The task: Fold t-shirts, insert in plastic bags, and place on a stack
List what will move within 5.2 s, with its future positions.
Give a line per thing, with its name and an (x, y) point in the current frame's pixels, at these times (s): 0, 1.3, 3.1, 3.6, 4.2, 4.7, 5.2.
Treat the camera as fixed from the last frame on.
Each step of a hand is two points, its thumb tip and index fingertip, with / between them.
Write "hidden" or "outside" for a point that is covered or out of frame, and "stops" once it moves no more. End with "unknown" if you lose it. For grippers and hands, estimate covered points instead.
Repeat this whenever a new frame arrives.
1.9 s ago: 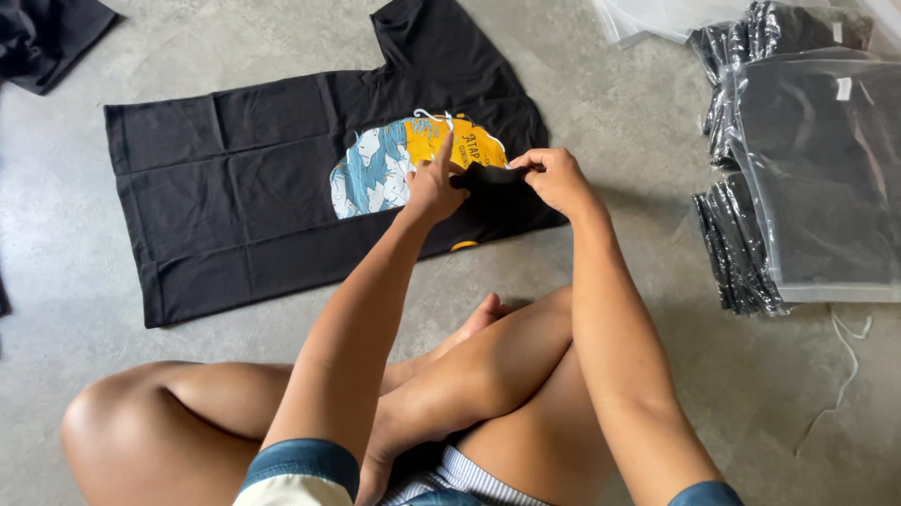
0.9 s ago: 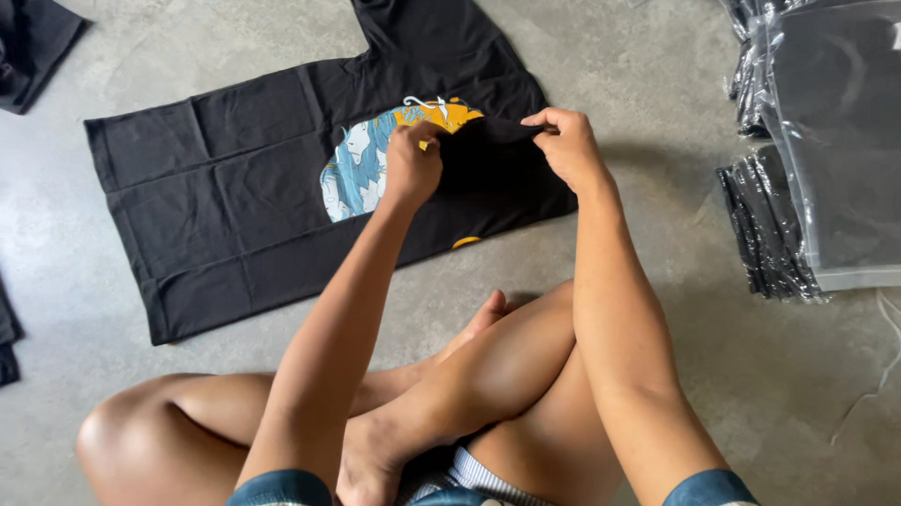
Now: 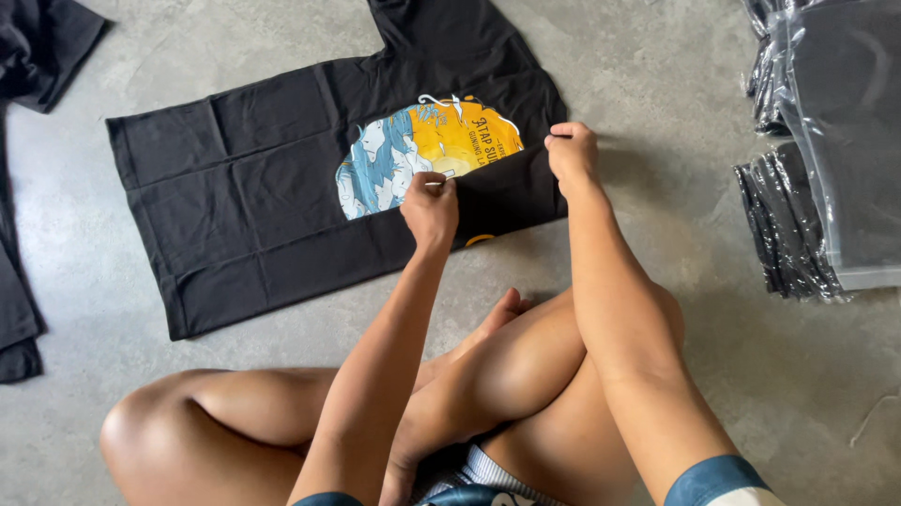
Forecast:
black printed t-shirt: (345, 171) (330, 159) (334, 173) (333, 203) (338, 210) (341, 199) (350, 195)
left hand: (451, 183)/(444, 181) (287, 231)/(239, 204) (99, 136)/(107, 136) (137, 228)/(142, 212) (147, 247)/(152, 237) (164, 225)/(143, 201) (229, 218)/(218, 210)
right hand: (551, 137)/(555, 130) (493, 158)/(507, 116) unknown

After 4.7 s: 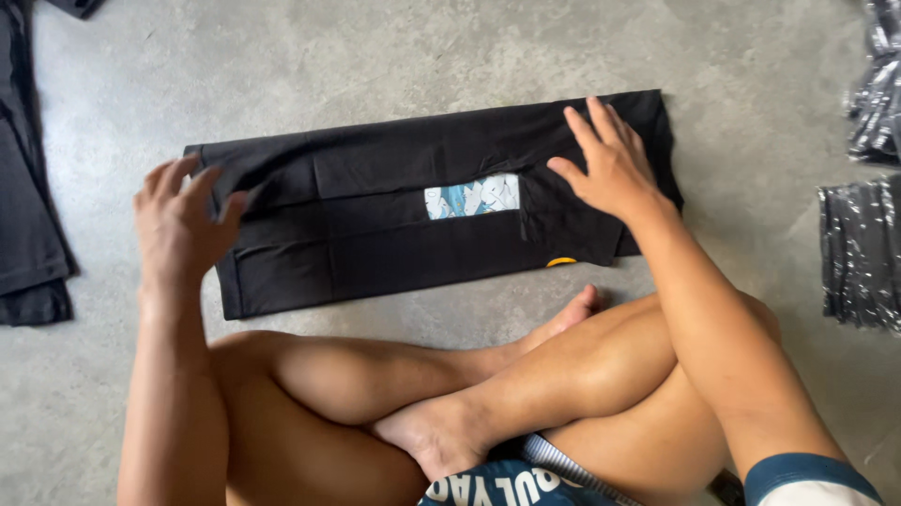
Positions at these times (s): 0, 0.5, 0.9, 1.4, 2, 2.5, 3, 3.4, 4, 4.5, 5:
left hand: (241, 197)/(222, 167) (306, 197)/(296, 186) (297, 190)/(289, 194) (323, 189)/(298, 134) (265, 182)/(222, 134) (535, 242)/(545, 222) (540, 202)/(543, 196) (519, 153)/(513, 146) (528, 160)/(508, 145) (529, 177)/(518, 185) (569, 205)/(568, 163)
right hand: (555, 164)/(570, 111) (507, 182)/(508, 162) (514, 167)/(514, 166) (529, 146)/(532, 107) (594, 131)/(621, 89) (602, 218)/(645, 183) (616, 215)/(650, 169) (648, 148)/(642, 135) (615, 143)/(614, 150) (614, 176)/(615, 179) (607, 168)/(621, 171)

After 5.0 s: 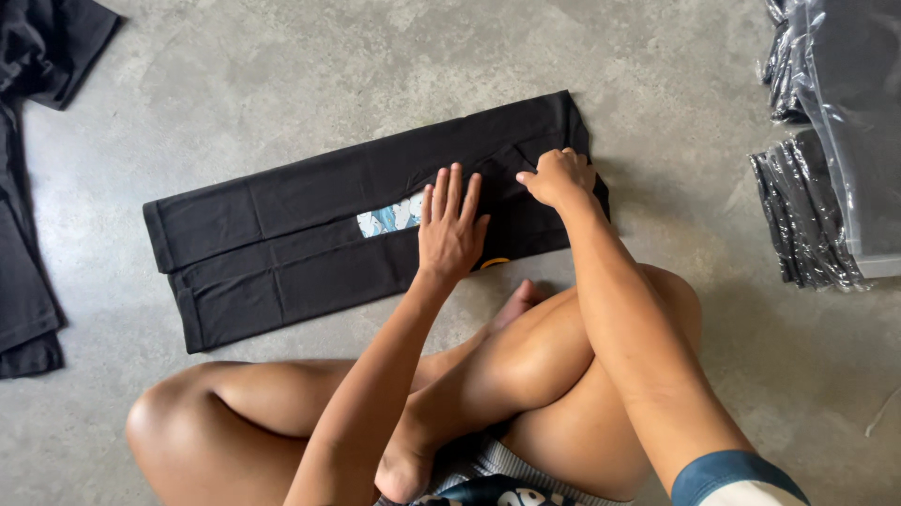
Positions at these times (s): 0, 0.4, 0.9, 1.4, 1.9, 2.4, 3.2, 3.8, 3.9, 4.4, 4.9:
black printed t-shirt: (373, 219) (369, 219) (336, 232) (366, 226) (358, 230) (333, 233) (509, 185) (481, 184) (470, 181) (414, 217) (413, 218)
left hand: (485, 212)/(473, 174) (500, 228)/(497, 189) (406, 229)/(396, 189) (197, 254)/(184, 236) (163, 226)/(147, 213) (115, 232)/(106, 217) (552, 85)/(543, 58) (433, 242)/(427, 190) (428, 248)/(412, 197) (412, 285)/(385, 286) (345, 236)/(338, 241)
right hand: (522, 173)/(542, 173) (543, 183)/(547, 166) (451, 214)/(455, 166) (443, 218)/(439, 173) (203, 359)/(205, 346) (158, 340)/(148, 330) (575, 216)/(564, 200) (583, 195)/(585, 186) (581, 180)/(590, 169) (504, 181)/(505, 183) (478, 183)/(483, 185)

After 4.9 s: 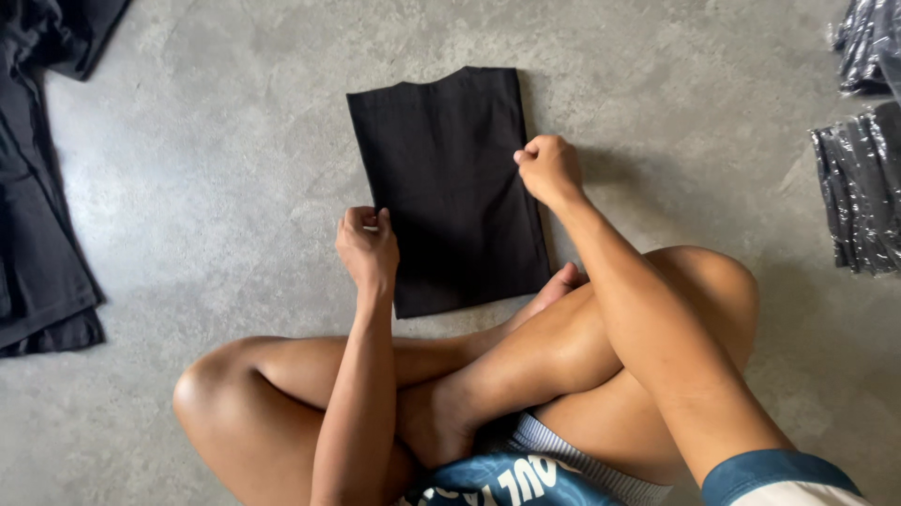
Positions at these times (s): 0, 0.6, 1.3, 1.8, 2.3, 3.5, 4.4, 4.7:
left hand: (382, 211)/(374, 216) (367, 136)/(365, 136) (363, 93)/(363, 105) (365, 112)/(354, 111) (389, 240)/(377, 239) (401, 286)/(381, 261) (435, 218)/(401, 181) (426, 182)/(395, 142)
right hand: (518, 156)/(523, 158) (501, 107)/(524, 111) (506, 71)/(515, 85) (515, 76)/(538, 60) (519, 174)/(538, 174) (531, 237)/(559, 218) (481, 175)/(502, 137) (506, 149)/(528, 111)

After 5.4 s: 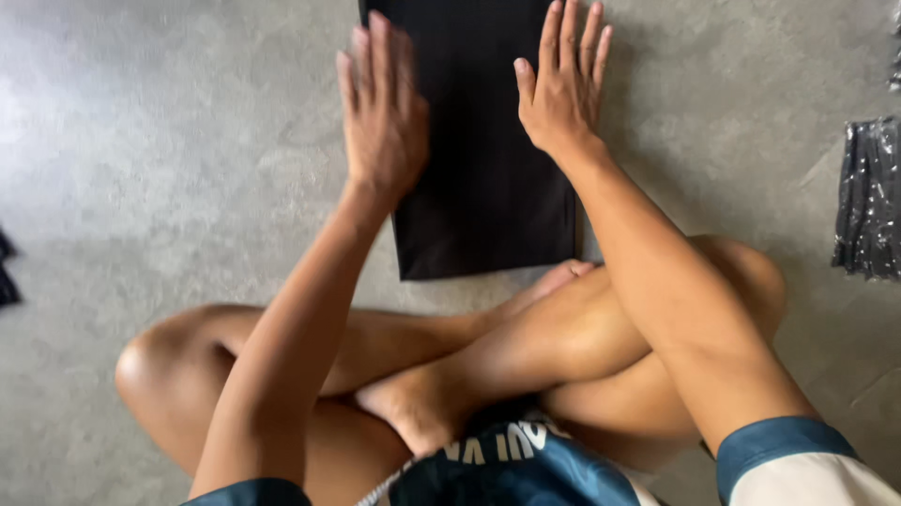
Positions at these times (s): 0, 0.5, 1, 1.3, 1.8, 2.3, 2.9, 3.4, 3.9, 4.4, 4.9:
black printed t-shirt: (474, 126) (435, 118) (426, 119) (436, 112) (438, 115) (417, 119) (332, 88) (361, 68) (419, 126) (414, 135) (412, 140)
left hand: (435, 103)/(407, 43) (436, 220)/(398, 162) (420, 277)/(376, 229) (349, 168)/(325, 185) (340, 41)/(305, 54) outside/(281, 7) outside (310, 208)/(287, 213) (375, 250)/(348, 240) (409, 206)/(361, 162) (399, 198)/(350, 155)
right hand: (516, 59)/(553, 5) (481, 184)/(503, 132) (436, 227)/(434, 170) (375, 282)/(363, 255) (366, 287)/(373, 286) (357, 289)/(358, 300) (460, 250)/(431, 253) (479, 168)/(496, 162) (516, 230)/(538, 217) (434, 191)/(462, 140) (447, 185)/(474, 134)

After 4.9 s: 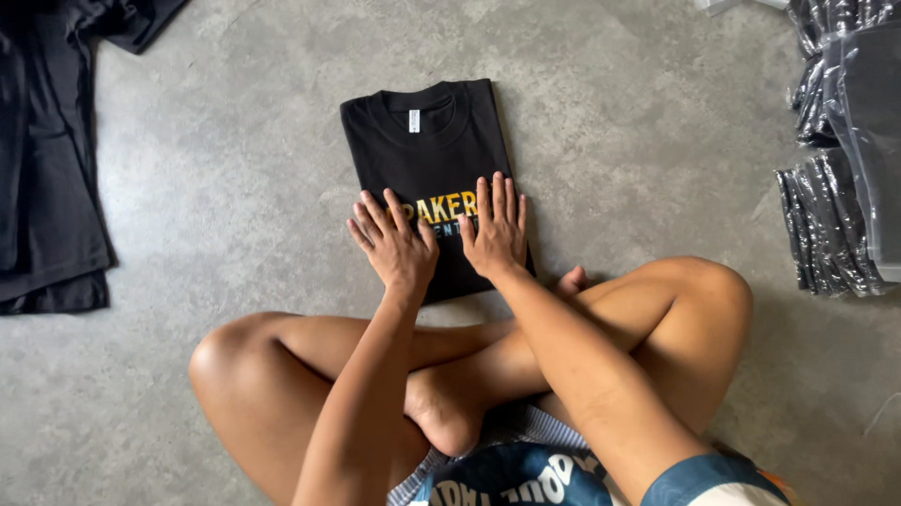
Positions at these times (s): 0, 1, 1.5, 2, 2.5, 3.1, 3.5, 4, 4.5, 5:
black printed t-shirt: (434, 188) (433, 199) (433, 199) (433, 199) (433, 199) (436, 187) (438, 188) (450, 203) (462, 210) (471, 212)
clear plastic bag: hidden hidden outside outside (348, 133) (303, 150) (223, 160) stops
left hand: (425, 223)/(390, 191) (547, 212)/(517, 161) (544, 214)/(517, 159) (533, 219)/(511, 169) (382, 260)/(380, 214) (346, 240)/(328, 211) (328, 224)/(291, 208) (398, 234)/(383, 232) (447, 249)/(442, 229) (431, 255)/(430, 236)
right hand: (462, 215)/(482, 177) outside outside (602, 64)/(601, 47) (423, 231)/(416, 229) (480, 203)/(510, 176) (496, 199)/(511, 184) (498, 213)/(492, 177) (476, 218)/(461, 193) (465, 205)/(479, 212)

